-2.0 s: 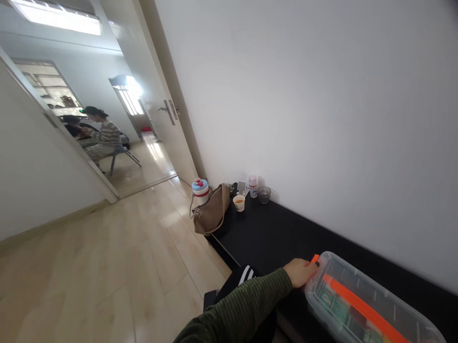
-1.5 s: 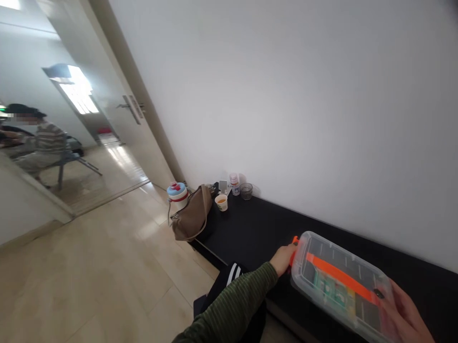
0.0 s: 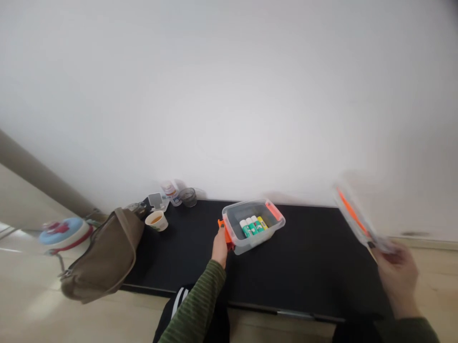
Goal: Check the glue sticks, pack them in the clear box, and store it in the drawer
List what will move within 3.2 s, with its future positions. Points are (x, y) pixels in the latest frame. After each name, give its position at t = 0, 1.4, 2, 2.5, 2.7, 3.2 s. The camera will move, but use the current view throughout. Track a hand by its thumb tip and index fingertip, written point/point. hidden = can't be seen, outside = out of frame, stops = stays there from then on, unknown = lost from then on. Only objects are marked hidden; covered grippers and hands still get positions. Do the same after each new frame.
clear plastic box with orange latches: (253, 227) (247, 225) (234, 222) stops
clear lid with orange handle: (360, 220) (324, 229) stops
green and white glue stick: (246, 230) (239, 226) (278, 268) (296, 297) (289, 300) (298, 257)
green and white glue stick: (252, 228) (241, 220) (279, 259) (291, 256) (296, 255) (304, 253)
white glue cap: hidden hidden (277, 269) (291, 284) (281, 284) (277, 252)
left hand: (225, 225)/(232, 236) (220, 234)/(223, 236) (273, 271)/(272, 245) (300, 285)/(298, 289) (277, 274)/(276, 279) (282, 253)/(280, 247)
right hand: (371, 244)/(381, 240) (243, 232)/(243, 217) (283, 280)/(274, 246) (291, 305)/(293, 252) (296, 313)/(288, 259) (300, 261)/(307, 238)

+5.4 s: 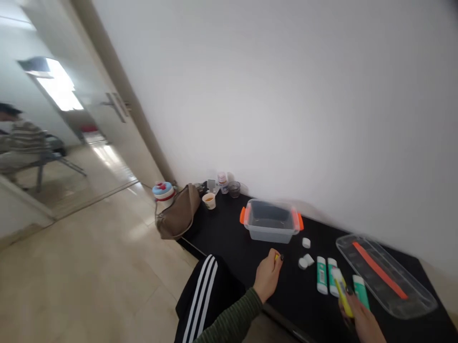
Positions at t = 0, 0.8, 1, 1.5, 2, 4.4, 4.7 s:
yellow glue cap: (277, 257) (312, 267) stops
left hand: (278, 257)/(281, 262) (305, 269)/(315, 260) (303, 264)/(314, 257) (294, 260)/(305, 252) (276, 231)/(278, 225) (283, 243)/(282, 276) (294, 279)/(300, 299)

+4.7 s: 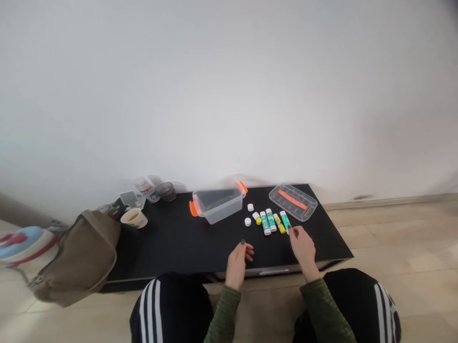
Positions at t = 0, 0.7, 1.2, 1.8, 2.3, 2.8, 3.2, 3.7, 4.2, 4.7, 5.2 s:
green and white glue stick: (286, 221) (289, 223) (257, 247) (235, 257) (236, 260) (240, 257) (244, 260) (249, 261) (248, 260) (239, 233) (238, 220)
white glue cap: (248, 222) (248, 222) (248, 222) (247, 222) (244, 227) (253, 242) (254, 252) (259, 259) (260, 258) (245, 227) (242, 213)
left hand: (244, 240)/(253, 250) (261, 258)/(265, 261) (258, 251)/(258, 245) (236, 260)/(234, 252) (238, 265)/(235, 252) (237, 266)/(239, 248) (237, 271)/(243, 250) (241, 269)/(249, 253) (241, 265)/(250, 252) (236, 239)/(236, 229) (236, 231)/(234, 218)
right hand: (291, 229)/(291, 234) (292, 231)/(292, 230) (263, 260)/(262, 253) (249, 224)/(246, 216) (247, 229)/(245, 221) (255, 245)/(252, 234) (258, 259)/(252, 246) (262, 266)/(257, 253) (261, 265)/(258, 252) (275, 248)/(273, 240) (279, 238)/(276, 234)

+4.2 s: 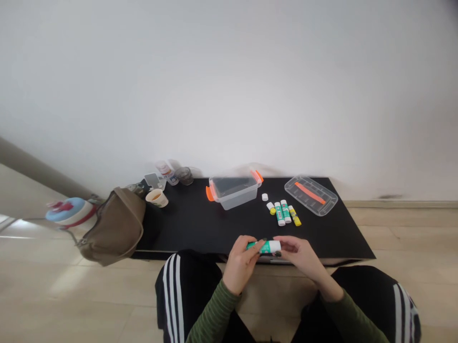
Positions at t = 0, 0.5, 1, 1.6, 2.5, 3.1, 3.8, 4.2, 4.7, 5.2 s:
green and white glue stick: (263, 248) (253, 220) (253, 208) stops
yellow glue stick: (294, 215) (294, 215) (294, 215) (294, 215) (300, 212) (302, 236) (294, 253) (291, 258) (281, 253) (253, 229)
yellow glue cap: (273, 211) (273, 211) (273, 211) (272, 211) (332, 232) (322, 232) (310, 251) (306, 255) (292, 250) (262, 222)
white glue cap: (276, 247) (259, 215) (256, 202) stops
left hand: (256, 251)/(266, 240) (250, 226)/(250, 217) (250, 219)/(249, 206) (253, 233)/(254, 221) (304, 218)/(295, 213) (295, 242)/(296, 236) (287, 258)/(289, 250) (285, 262)/(286, 255) (273, 257)/(276, 252) (248, 234)/(249, 229)
right hand: (277, 254)/(273, 241) (290, 239)/(288, 231) (295, 230)/(291, 226) (273, 212)/(272, 210) (335, 236)/(338, 232) (324, 238)/(322, 228) (314, 256)/(308, 245) (310, 260)/(303, 248) (296, 255)/(291, 244) (278, 232)/(275, 226)

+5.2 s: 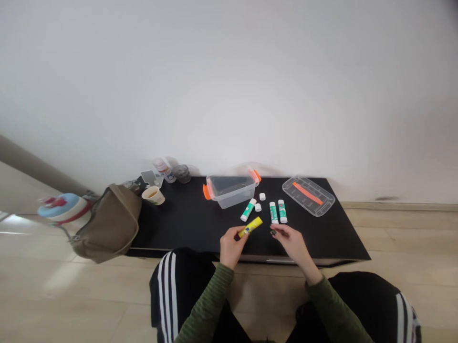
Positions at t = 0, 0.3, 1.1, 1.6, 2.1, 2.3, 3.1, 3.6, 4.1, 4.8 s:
green and white glue stick: (248, 210) (248, 210) (256, 209) (263, 207) stops
green and white glue stick: (273, 212) (273, 212) (273, 212) (274, 210) (271, 213) (271, 222) (278, 248) (278, 252) (278, 254) (269, 212)
yellow glue stick: (249, 228) (236, 209) (252, 208) stops
yellow glue cap: (258, 221) (240, 203) (253, 203) stops
white glue cap: (258, 207) (257, 206) (268, 216) (292, 226) (303, 229) (306, 227) (300, 242) (296, 252) (293, 254) (273, 206)
left hand: (245, 233)/(245, 228) (235, 216)/(235, 213) (254, 219)/(251, 209) (278, 215)/(271, 211) (270, 219)/(267, 216) (270, 230)/(268, 228) (272, 257)/(277, 245) (269, 258)/(277, 248) (268, 257)/(277, 253) (270, 216)/(267, 215)
right hand: (274, 232)/(271, 226) (263, 208)/(261, 206) (267, 218)/(267, 213) (292, 231)/(293, 224) (302, 233)/(303, 224) (305, 230)/(307, 223) (302, 250)/(300, 234) (299, 260)/(294, 245) (294, 263)/(291, 247) (304, 255)/(301, 243)

